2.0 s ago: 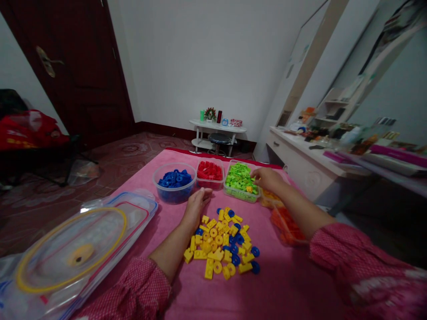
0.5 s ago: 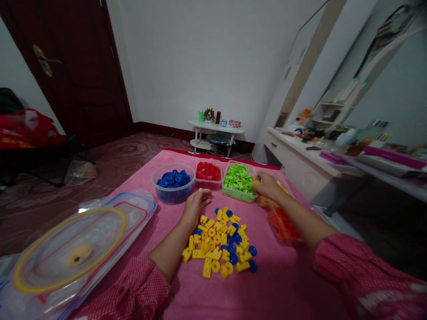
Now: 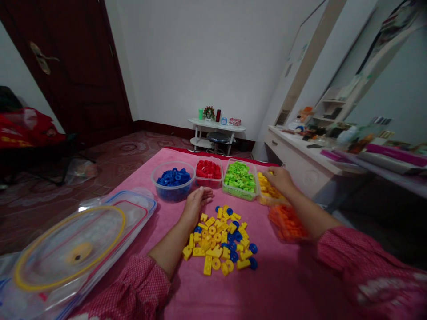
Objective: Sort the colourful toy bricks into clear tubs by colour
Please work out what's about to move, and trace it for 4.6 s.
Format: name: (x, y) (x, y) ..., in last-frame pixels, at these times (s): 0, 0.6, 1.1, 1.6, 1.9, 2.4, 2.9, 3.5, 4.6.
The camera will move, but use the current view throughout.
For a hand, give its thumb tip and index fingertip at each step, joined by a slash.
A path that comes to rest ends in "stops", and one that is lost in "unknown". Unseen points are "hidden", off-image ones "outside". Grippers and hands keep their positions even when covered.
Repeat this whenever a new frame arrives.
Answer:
handful of yellow bricks: hidden hidden (220, 202) (218, 205) (220, 200) (279, 185) hidden hidden hidden
left hand: (203, 187)/(210, 190) (206, 189)/(211, 191) (216, 202)/(219, 197) (219, 211)/(222, 205) (220, 206)/(216, 198) (220, 205)/(220, 204) (222, 212)/(227, 206) (218, 209)/(226, 207) (224, 209)/(224, 207)
right hand: (264, 172)/(264, 176) (206, 304)/(192, 267) (228, 199)/(223, 198) (221, 210)/(218, 202) (220, 209)/(217, 207) (274, 185)/(277, 177) (230, 212)/(224, 205) (233, 203)/(226, 198) (231, 197)/(232, 198)

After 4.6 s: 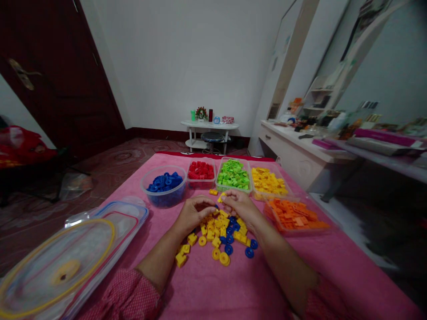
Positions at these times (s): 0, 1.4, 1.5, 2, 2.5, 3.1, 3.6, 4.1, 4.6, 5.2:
handful of yellow bricks: (222, 197) (222, 200) (223, 200) (220, 214) (221, 207) (227, 196) hidden hidden hidden hidden
blue ring brick: hidden (214, 210) (214, 210) (212, 211) (211, 212) (208, 200) hidden hidden hidden (204, 218)
blue ring brick: hidden hidden hidden hidden hidden hidden (236, 210) (236, 210) (237, 206) (207, 210)
left hand: (216, 209)/(216, 207) (208, 212)/(219, 205) (208, 212)/(218, 206) (211, 212)/(217, 210) (211, 215)/(214, 211) (208, 200)/(205, 198) (208, 201)/(208, 198) (205, 199)/(208, 198) (200, 208)/(210, 203) (208, 190)/(217, 198)
right hand: (222, 196)/(224, 197) (224, 203)/(218, 196) (224, 204)/(220, 198) (220, 218)/(216, 213) (222, 212)/(217, 211) (230, 189)/(222, 189) unknown

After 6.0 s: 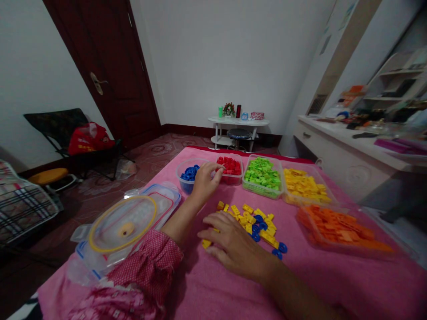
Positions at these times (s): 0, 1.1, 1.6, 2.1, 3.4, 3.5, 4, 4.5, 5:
left hand: (222, 169)/(226, 169) (270, 242)/(275, 216) (247, 221)/(259, 220) (234, 209)/(242, 204) (237, 177)/(239, 177) (231, 171)/(232, 171) (226, 183)/(230, 181) (228, 201)/(235, 200) (234, 201)/(234, 202)
right hand: (209, 247)/(200, 236) (274, 211)/(266, 206) (275, 216)/(266, 211) (266, 219)/(259, 217) (256, 194)/(252, 189) (257, 195)/(252, 190) (244, 215)/(233, 204) (249, 213)/(245, 214) (253, 212)/(251, 211)

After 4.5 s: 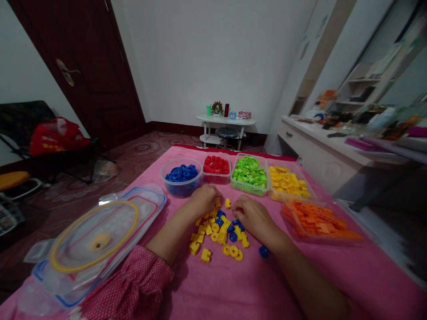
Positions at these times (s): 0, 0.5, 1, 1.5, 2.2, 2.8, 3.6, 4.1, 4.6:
yellow toy brick: hidden hidden hidden (251, 208) (249, 208) (239, 206) (281, 177) hidden hidden
small yellow brick: hidden hidden hidden (228, 204) (228, 204) (226, 205) (217, 195) hidden hidden
left hand: (216, 201)/(223, 200) (222, 201)/(222, 202) (238, 200)/(230, 193) (206, 206)/(209, 198) (225, 202)/(230, 198) (225, 200)/(224, 204) (224, 193)/(224, 196) (221, 196)/(222, 198) (222, 197)/(223, 198)
right hand: (237, 213)/(233, 214) (241, 211)/(239, 210) (234, 207)/(230, 200) (276, 179)/(281, 171) (248, 210)/(247, 206) (243, 207)/(236, 203) (275, 177)/(273, 174) (278, 185)/(270, 178) (274, 169)/(275, 165)

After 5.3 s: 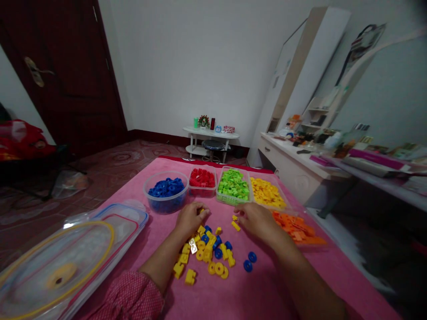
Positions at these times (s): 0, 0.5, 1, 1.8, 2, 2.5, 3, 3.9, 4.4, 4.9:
yellow notched brick: (235, 218) (230, 213) (221, 212) hidden hidden hidden hidden hidden hidden hidden
small yellow brick: (202, 212) (207, 210) (220, 208) hidden hidden hidden hidden hidden hidden hidden
blue ring brick: hidden hidden hidden (207, 230) (207, 230) (207, 231) (208, 221) (216, 217) (214, 217) (210, 216)
blue ring brick: hidden hidden hidden hidden hidden hidden hidden (218, 239) (223, 230) hidden
left hand: (208, 212)/(208, 213) (210, 213)/(212, 206) (222, 207)/(219, 203) (208, 216)/(211, 214) (200, 219)/(199, 219) (200, 234)/(209, 231) (204, 224)/(203, 223) (220, 213)/(218, 216) (221, 211)/(216, 216) (220, 205)/(219, 211)
right hand: (240, 219)/(236, 213) (234, 215)/(230, 212) (222, 213)/(221, 204) (262, 189)/(261, 179) (232, 220)/(227, 211) (235, 238)/(226, 237) (230, 238)/(223, 237) (233, 227)/(229, 218) (226, 232)/(223, 229) (224, 216)/(223, 212)

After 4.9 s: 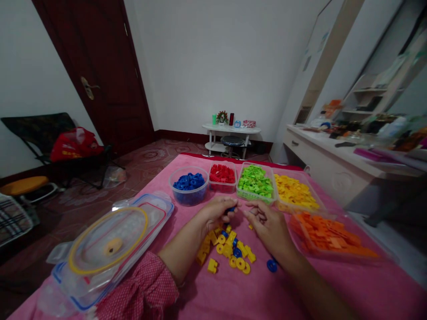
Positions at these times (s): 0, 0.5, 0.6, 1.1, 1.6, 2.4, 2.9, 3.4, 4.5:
bunch of blue ring bricks: hidden hidden hidden hidden hidden (242, 242) (247, 217) (230, 212) hidden
left hand: (241, 200)/(240, 206) (195, 177)/(194, 176) (190, 186)/(188, 185) (194, 182)/(194, 174) (198, 180)/(198, 178) (222, 241)/(227, 234) (244, 204)/(247, 219) (237, 192)/(239, 196) (227, 190)/(230, 192)
right hand: (245, 211)/(244, 207) (242, 226)/(239, 230) (242, 225)/(239, 230) (241, 226)/(238, 230) (241, 229)/(236, 230) (241, 246)/(234, 241) (246, 221)/(242, 221) (247, 215)/(243, 214) (219, 252)/(211, 249)

